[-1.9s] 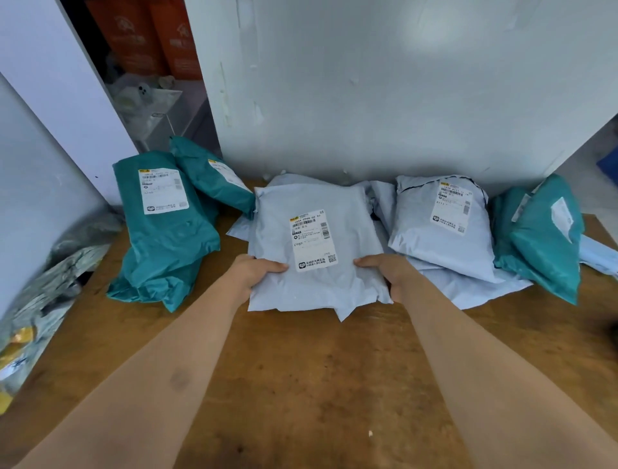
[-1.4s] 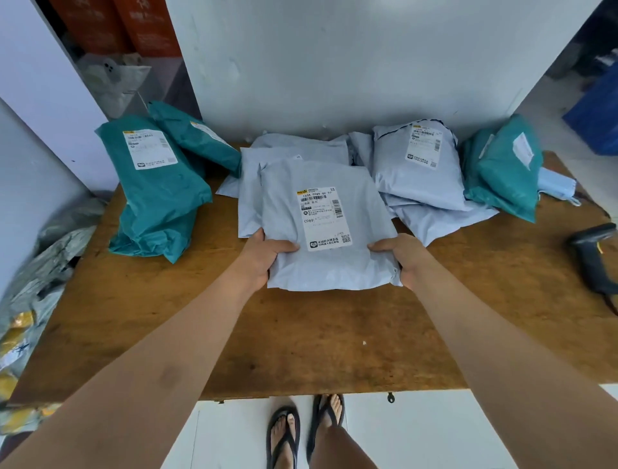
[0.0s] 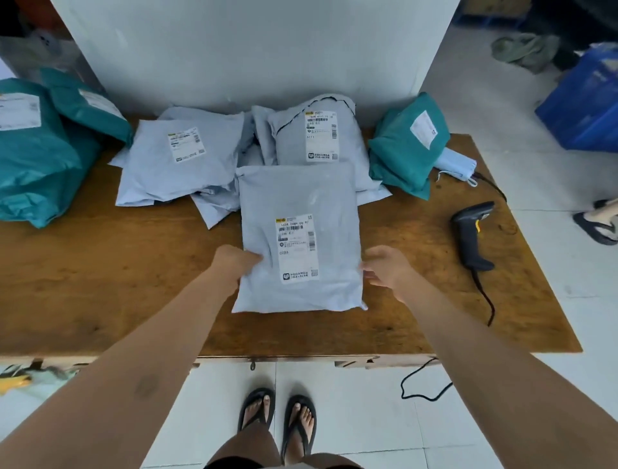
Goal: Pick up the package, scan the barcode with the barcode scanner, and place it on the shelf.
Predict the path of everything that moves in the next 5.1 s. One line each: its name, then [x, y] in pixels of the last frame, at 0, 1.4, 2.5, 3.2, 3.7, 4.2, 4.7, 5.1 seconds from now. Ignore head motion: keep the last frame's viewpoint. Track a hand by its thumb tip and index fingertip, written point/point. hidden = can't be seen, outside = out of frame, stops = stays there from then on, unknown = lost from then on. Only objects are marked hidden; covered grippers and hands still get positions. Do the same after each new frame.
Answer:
grey mailer package: [299, 239] [302, 241] [295, 235] [296, 229] [297, 229] [297, 244] [293, 246] [213, 255]
black barcode scanner: [470, 235] [397, 264] [296, 287] [289, 277] [289, 276] [361, 248] [365, 256] [286, 256]
left hand: [263, 254]/[257, 256] [268, 253]/[258, 251] [259, 262]/[249, 254] [257, 259]/[246, 252] [258, 259]/[247, 252] [258, 258]/[249, 255] [253, 257]/[248, 254] [161, 254]/[160, 245]
right hand: [361, 259]/[364, 248] [388, 294]/[406, 259] [276, 310]/[280, 289] [266, 298]/[273, 278] [266, 295]/[272, 278] [347, 261]/[361, 255] [338, 261]/[357, 257] [261, 275]/[280, 256]

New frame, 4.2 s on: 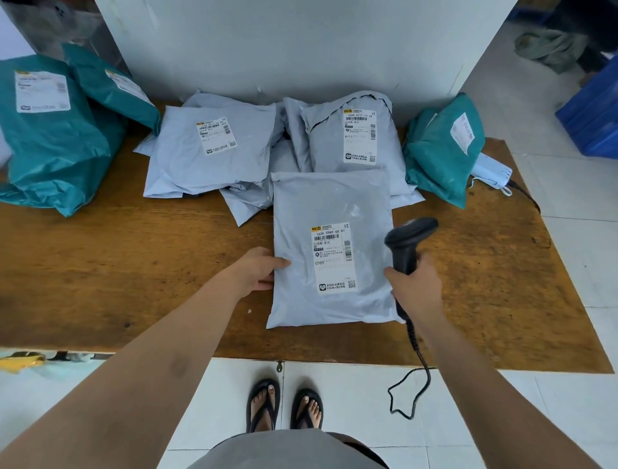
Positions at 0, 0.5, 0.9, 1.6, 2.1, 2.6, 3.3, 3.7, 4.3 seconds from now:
grey mailer package: [333, 249] [329, 250] [248, 257] [124, 244] [100, 181] [212, 182] [612, 286] outside outside
black barcode scanner: [406, 259] [404, 265] [327, 263] [221, 242] [268, 247] [284, 269] stops
left hand: [294, 262]/[282, 256] [288, 259]/[281, 256] [199, 254]/[198, 244] [74, 243]/[73, 230] [71, 170]/[51, 153] [171, 158]/[156, 137] [597, 224]/[572, 218] outside outside
right hand: [389, 272]/[403, 266] [376, 269]/[393, 265] [299, 281]/[319, 261] [208, 265]/[223, 247] [254, 273]/[274, 255] [284, 196]/[263, 204] outside outside outside

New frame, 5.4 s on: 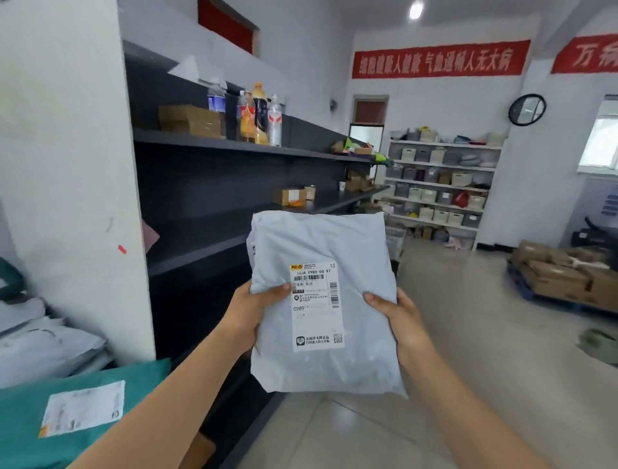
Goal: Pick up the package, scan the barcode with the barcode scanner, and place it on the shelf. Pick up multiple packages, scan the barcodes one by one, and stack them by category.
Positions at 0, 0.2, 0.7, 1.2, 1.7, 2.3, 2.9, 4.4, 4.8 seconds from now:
grey mailer package: [324, 302] [309, 261] [264, 228] [203, 214] [207, 219] [251, 214] hidden hidden hidden
left hand: [292, 285]/[290, 276] [282, 248]/[279, 244] [239, 227]/[231, 225] [176, 212]/[166, 217] [176, 226]/[164, 230] [192, 270]/[188, 265] unknown
right hand: [359, 295]/[364, 282] [332, 253]/[336, 248] [271, 220]/[268, 219] [210, 212]/[211, 211] [220, 218]/[220, 218] [226, 262]/[214, 259] unknown

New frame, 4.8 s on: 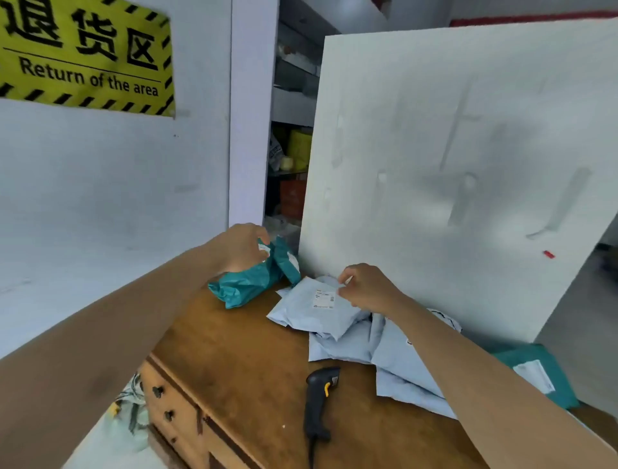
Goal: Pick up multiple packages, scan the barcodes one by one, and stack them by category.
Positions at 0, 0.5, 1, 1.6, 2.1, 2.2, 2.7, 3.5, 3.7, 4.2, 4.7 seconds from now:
black barcode scanner: [318, 399] [318, 399] [318, 399] [318, 399] [318, 399] [321, 397] [333, 369] [274, 338] [274, 338] [273, 337] [285, 337]
grey mailer package: [314, 308] [314, 308] [315, 303] [310, 308] [276, 351] [277, 351] [268, 337] [262, 334] [263, 334] [263, 335] [220, 333]
left hand: [269, 251]/[272, 243] [293, 268]/[301, 262] [280, 303]/[280, 300] [284, 313]/[278, 314] [259, 327]/[247, 324] [256, 332]/[246, 331] [251, 319]/[253, 314] [250, 326]/[250, 321] [249, 325]/[249, 321] [248, 327]/[249, 324] [197, 319]/[194, 312]
right hand: [338, 289]/[337, 286] [338, 291]/[346, 294] [339, 321]/[349, 324] [320, 335]/[322, 325] [326, 375]/[340, 377] [312, 386]/[334, 388] [319, 372]/[325, 369] [263, 338]/[265, 335] [264, 337]/[265, 335] [263, 337]/[264, 335] [274, 336]/[276, 334]

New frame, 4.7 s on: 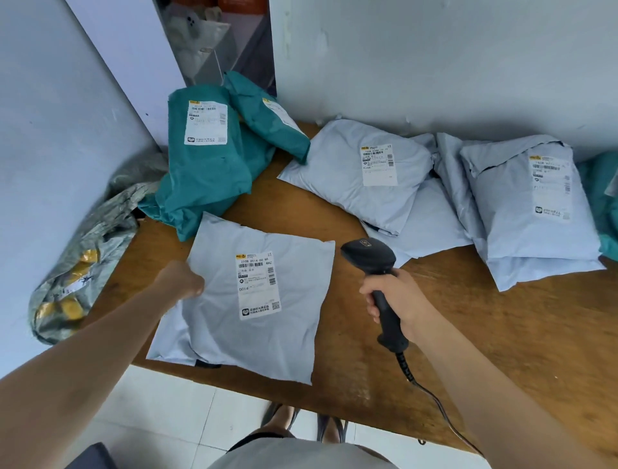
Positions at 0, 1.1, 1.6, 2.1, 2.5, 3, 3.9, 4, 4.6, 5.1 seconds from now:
black barcode scanner: [380, 288] [456, 252] [443, 279] [437, 318] [426, 313] [422, 309] [405, 305] [423, 306] [481, 280] [432, 297]
grey mailer package: [251, 298] [175, 272] stops
grey mailer package: [359, 172] [370, 167] [396, 264] [383, 276] [385, 274] [384, 269] [262, 303] [272, 288] stops
grey mailer package: [428, 222] [428, 222] [428, 222] [428, 222] [428, 222] [428, 222] [428, 222] [428, 222] [403, 197] [362, 315]
left hand: [195, 289]/[180, 274] [360, 186]/[349, 183] [394, 316]/[384, 333] [336, 250]/[317, 245] [332, 256]/[325, 249] [326, 249]/[330, 240] [338, 285]/[331, 254] [364, 261]/[351, 249] [401, 219]/[397, 211] [332, 300]/[316, 300]
right hand: [361, 292]/[367, 293] [430, 260]/[432, 258] [418, 284]/[423, 283] [411, 318]/[416, 320] [402, 313]/[405, 315] [399, 310]/[401, 310] [380, 302]/[386, 304] [394, 302]/[400, 304] [440, 282]/[450, 286] [400, 305]/[407, 306]

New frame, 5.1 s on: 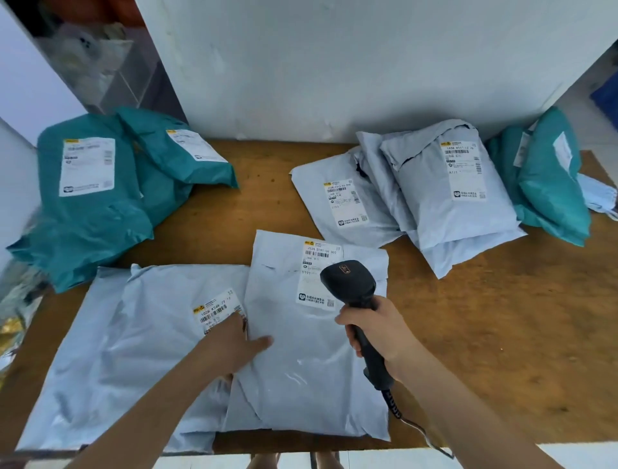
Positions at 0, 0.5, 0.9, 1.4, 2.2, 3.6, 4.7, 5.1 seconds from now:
black barcode scanner: [360, 314] [341, 315] [338, 316] [385, 314] [369, 336] [369, 336] [401, 311] [443, 287]
grey mailer package: [311, 334] [308, 338] [307, 337] [202, 342] [174, 357] [189, 352] [217, 311] [217, 311]
grey mailer package: [346, 201] [346, 201] [346, 201] [346, 201] [346, 201] [346, 201] [346, 202] [344, 235]
left hand: [273, 329]/[257, 332] [265, 316]/[245, 339] [266, 317]/[247, 337] [138, 326]/[130, 341] [144, 327]/[123, 319] [168, 315]/[143, 313] [344, 241]/[344, 235] [363, 285]/[363, 280]
right hand: [337, 323]/[344, 323] [322, 312]/[327, 315] [320, 314]/[327, 318] [369, 323]/[386, 316] [232, 344]/[261, 334] [238, 350]/[249, 340] [389, 341]/[406, 306] [410, 308]/[419, 282]

